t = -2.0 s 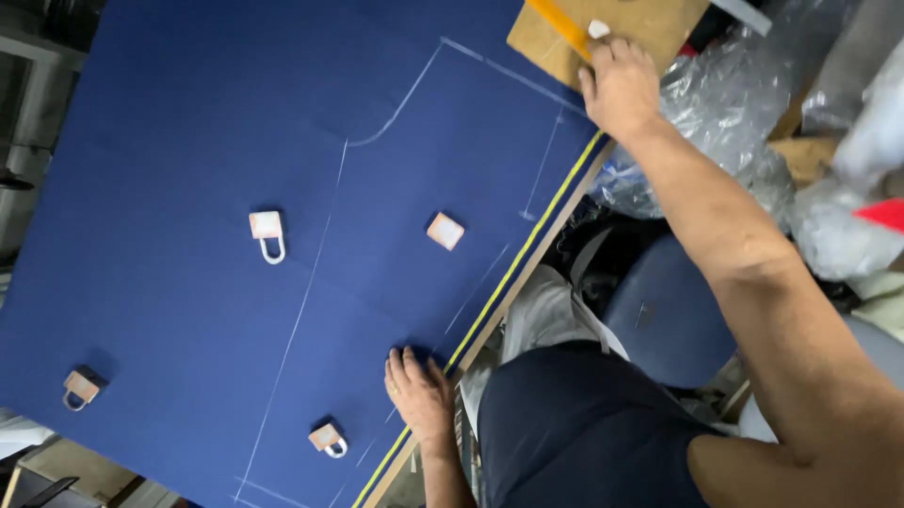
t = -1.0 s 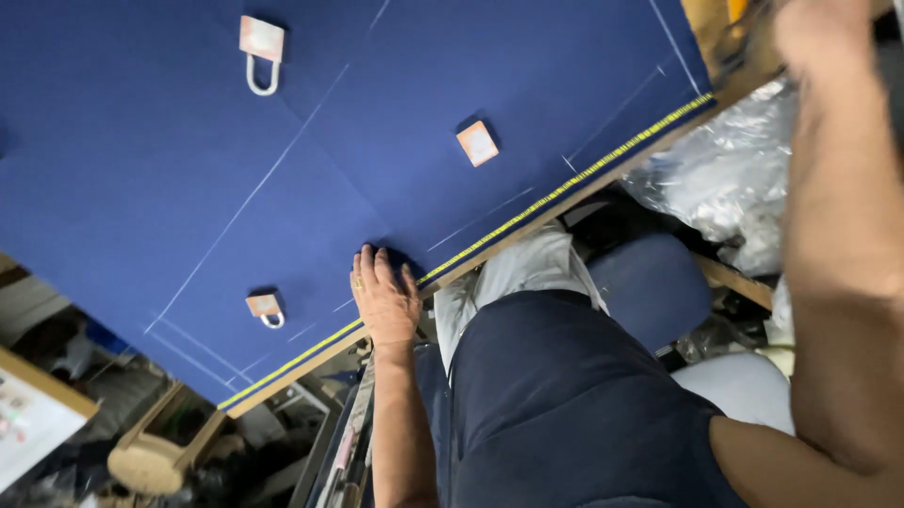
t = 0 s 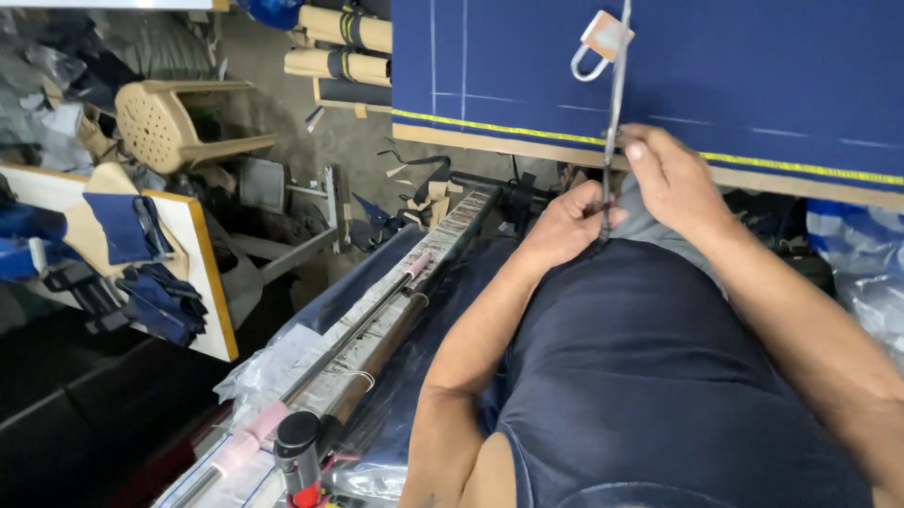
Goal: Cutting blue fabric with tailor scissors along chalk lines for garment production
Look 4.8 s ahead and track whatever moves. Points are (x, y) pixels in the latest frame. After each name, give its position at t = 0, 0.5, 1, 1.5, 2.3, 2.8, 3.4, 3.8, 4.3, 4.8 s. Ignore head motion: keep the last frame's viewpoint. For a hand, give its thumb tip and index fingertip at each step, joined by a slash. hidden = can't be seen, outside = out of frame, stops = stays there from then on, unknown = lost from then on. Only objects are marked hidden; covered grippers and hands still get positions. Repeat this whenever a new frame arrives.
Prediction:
large steel tailor scissors: (612, 134) (506, 70) (334, 81) (332, 88) (311, 3) (346, 77) (384, 156) (397, 137) (416, 111) (419, 114)
chalk-marked blue fabric: (664, 71) (664, 71) (664, 71) outside outside outside (590, 30) stops
large wooden cutting board: (734, 179) (734, 179) (734, 179) (730, 165) (693, 114) (707, 114) (585, 87) stops
left hand: (625, 211)/(621, 210) (526, 135)/(532, 128) (372, 140)/(363, 118) (385, 144)/(383, 119) (355, 50)/(361, 51) (391, 159)/(386, 140) (381, 210)/(371, 207) (396, 188)/(384, 185) (409, 163)/(421, 154) (412, 170)/(424, 163)
right hand: (632, 141)/(621, 130) (584, 154)/(583, 140) (586, 165)/(597, 175) (590, 142)/(573, 154) (568, 84)/(552, 100) (543, 106)/(547, 105) (476, 84)/(476, 51) stops

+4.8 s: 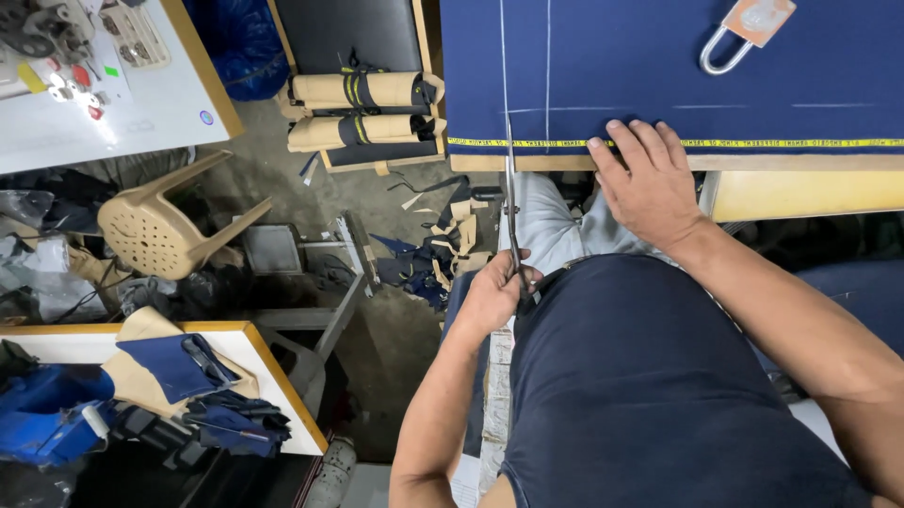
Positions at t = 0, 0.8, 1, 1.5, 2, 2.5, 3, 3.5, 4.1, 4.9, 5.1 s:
large steel tailor scissors: (511, 206) (510, 190) (510, 169) (504, 73) (511, 51) (513, 29) (519, 24) (505, 4) (606, 22) (627, 20) (627, 20)
left hand: (526, 273)/(530, 257) (528, 261)/(533, 249) (523, 243)/(531, 226) (513, 229)/(527, 217) (511, 219)/(523, 223) (510, 199)/(521, 204) (463, 193)/(471, 199) (518, 176)/(522, 183) (543, 170)/(541, 166) (468, 141)/(470, 133) (457, 132)/(467, 128)
right hand: (595, 168)/(589, 140) (594, 171)/(588, 138) (589, 173)/(589, 136) (446, 168)/(443, 110) (433, 157)/(452, 98) (424, 158)/(452, 98) (410, 153)/(451, 99) (406, 150)/(450, 100) (408, 138)/(455, 108) (451, 104)/(467, 83) (524, 113)/(530, 63)

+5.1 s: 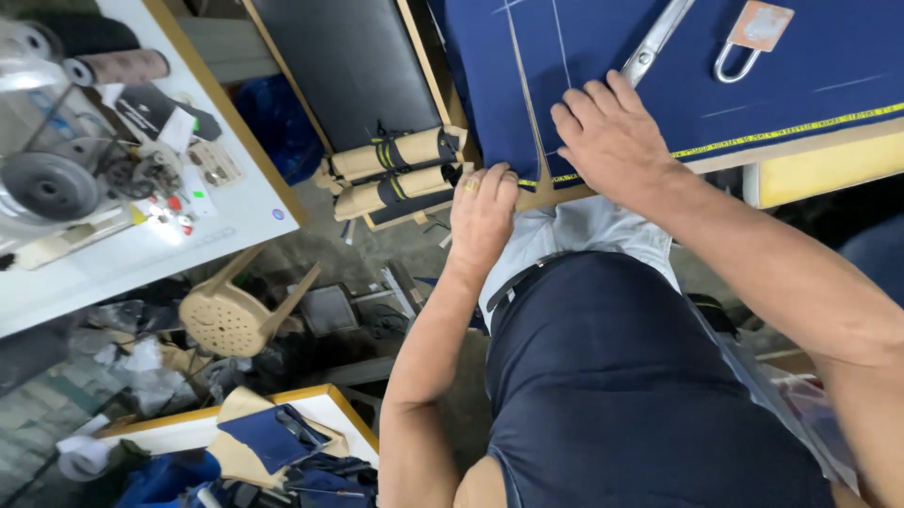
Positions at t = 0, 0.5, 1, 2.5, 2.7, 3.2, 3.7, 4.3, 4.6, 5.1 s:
large steel tailor scissors: (643, 59) (643, 59) (643, 59) (643, 59) (643, 59) (643, 59) (643, 59) (608, 57) (623, 57) (426, 177)
chalk-marked blue fabric: (678, 78) (699, 34) outside outside outside outside outside stops
left hand: (505, 184)/(512, 179) outside outside outside outside outside (634, 114)/(603, 117) (614, 132)/(587, 129) (607, 139)/(593, 143) (375, 222)/(375, 208)

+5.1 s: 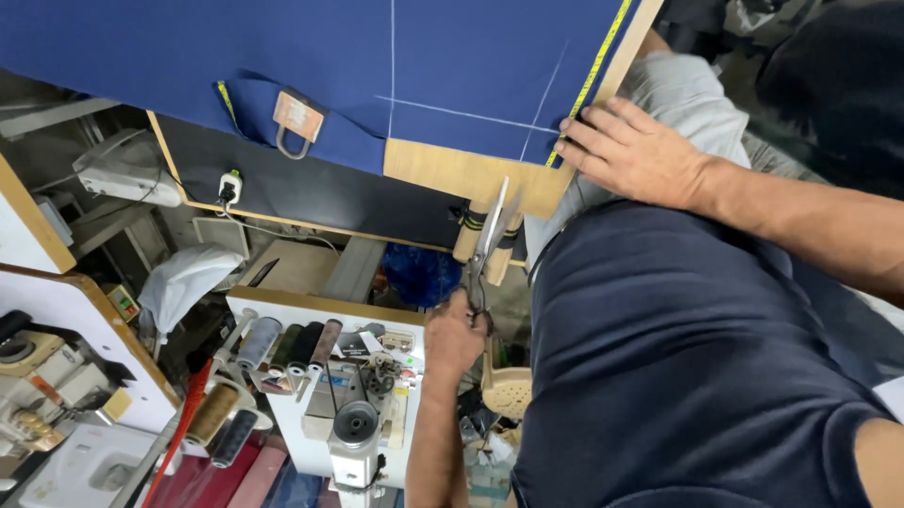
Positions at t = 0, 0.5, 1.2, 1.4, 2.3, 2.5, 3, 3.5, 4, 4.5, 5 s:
large steel tailor scissors: (482, 254) (499, 228) (508, 218) (509, 217) (507, 217) (507, 217) (507, 216) (507, 206) (515, 186) (521, 165) (530, 141)
left hand: (481, 317)/(474, 307) (493, 288)/(492, 274) (494, 282)/(499, 276) (496, 282)/(495, 278) (496, 279)/(502, 268) (495, 279)/(500, 271) (496, 280)/(501, 272) (496, 270)/(503, 262) (508, 251)/(513, 234) (520, 237)/(522, 220) (526, 213)/(527, 207)
right hand: (585, 158)/(560, 141) (579, 172)/(557, 144) (579, 170)/(556, 145) (576, 172)/(556, 144) (576, 169)/(554, 144) (578, 167)/(554, 144) (581, 162)/(554, 147) (576, 160)/(552, 146) (568, 173)/(555, 147) stops

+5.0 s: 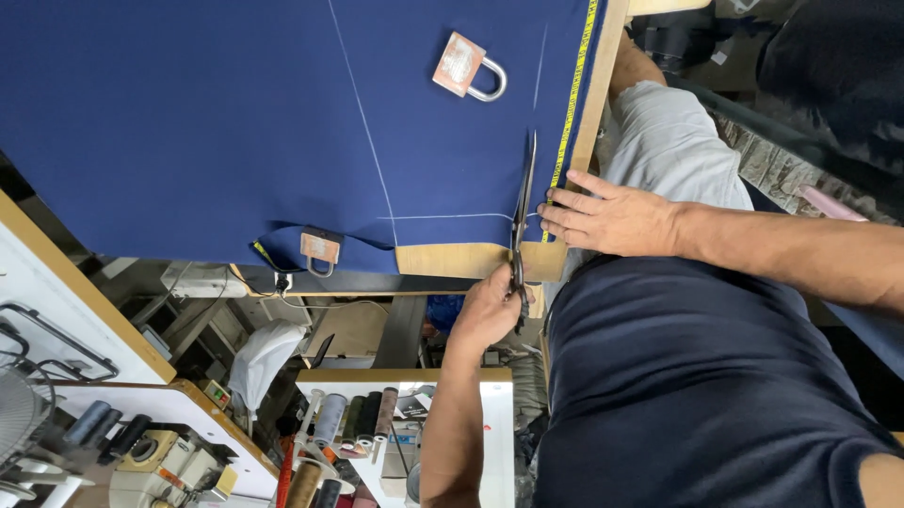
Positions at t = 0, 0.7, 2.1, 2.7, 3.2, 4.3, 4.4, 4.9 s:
large steel tailor scissors: (520, 223) (522, 201) (534, 115) (538, 96) (542, 62) outside outside outside
left hand: (531, 287)/(533, 277) (533, 267)/(537, 258) (548, 186)/(543, 192) (557, 178)/(552, 184) (556, 148)/(557, 152) (564, 72)/(561, 86) (568, 73)/(567, 84) (590, 12)/(581, 37)
right hand: (561, 244)/(545, 222) (561, 243)/(545, 224) (560, 236)/(544, 221) (567, 196)/(549, 175) (591, 92)/(571, 40) (594, 85)/(571, 44) (594, 82)/(573, 42) (596, 76)/(575, 41)

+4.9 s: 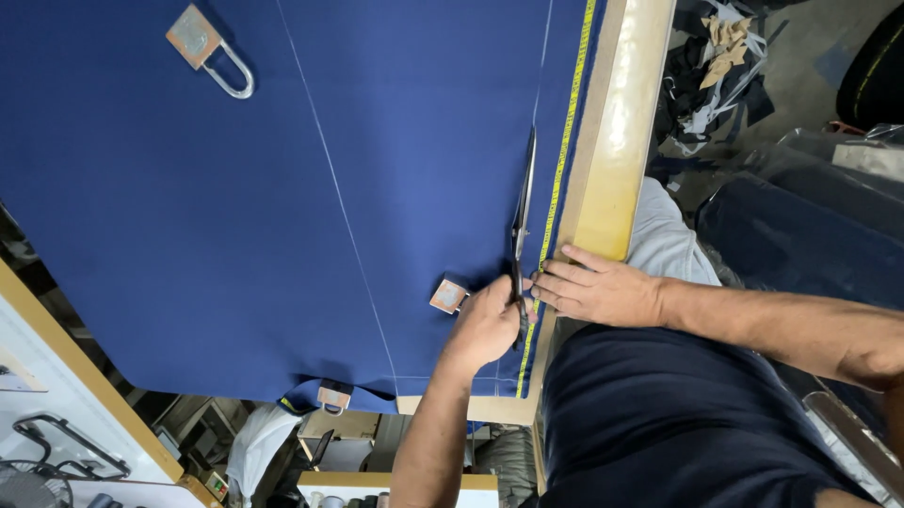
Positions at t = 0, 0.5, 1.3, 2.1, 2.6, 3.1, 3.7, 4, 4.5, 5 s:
large steel tailor scissors: (520, 233) (524, 208) (528, 149) (534, 133) (533, 113) (537, 98) (545, 51) (550, 28) outside outside
left hand: (538, 300)/(535, 300) (532, 275)/(534, 271) (539, 222)/(540, 220) (552, 201)/(544, 216) (553, 198)/(548, 211) (550, 173)/(549, 188) (561, 127)/(566, 131) (564, 103)/(569, 99) (568, 63)/(574, 67) (573, 34)/(576, 43)
right hand: (548, 311)/(532, 290) (549, 310)/(532, 291) (552, 309)/(534, 291) (568, 224)/(558, 211) (589, 97)/(572, 42) (593, 84)/(574, 37) (595, 80)/(575, 34) (596, 78)/(575, 35) (596, 74)/(576, 30) (600, 71)/(578, 31)

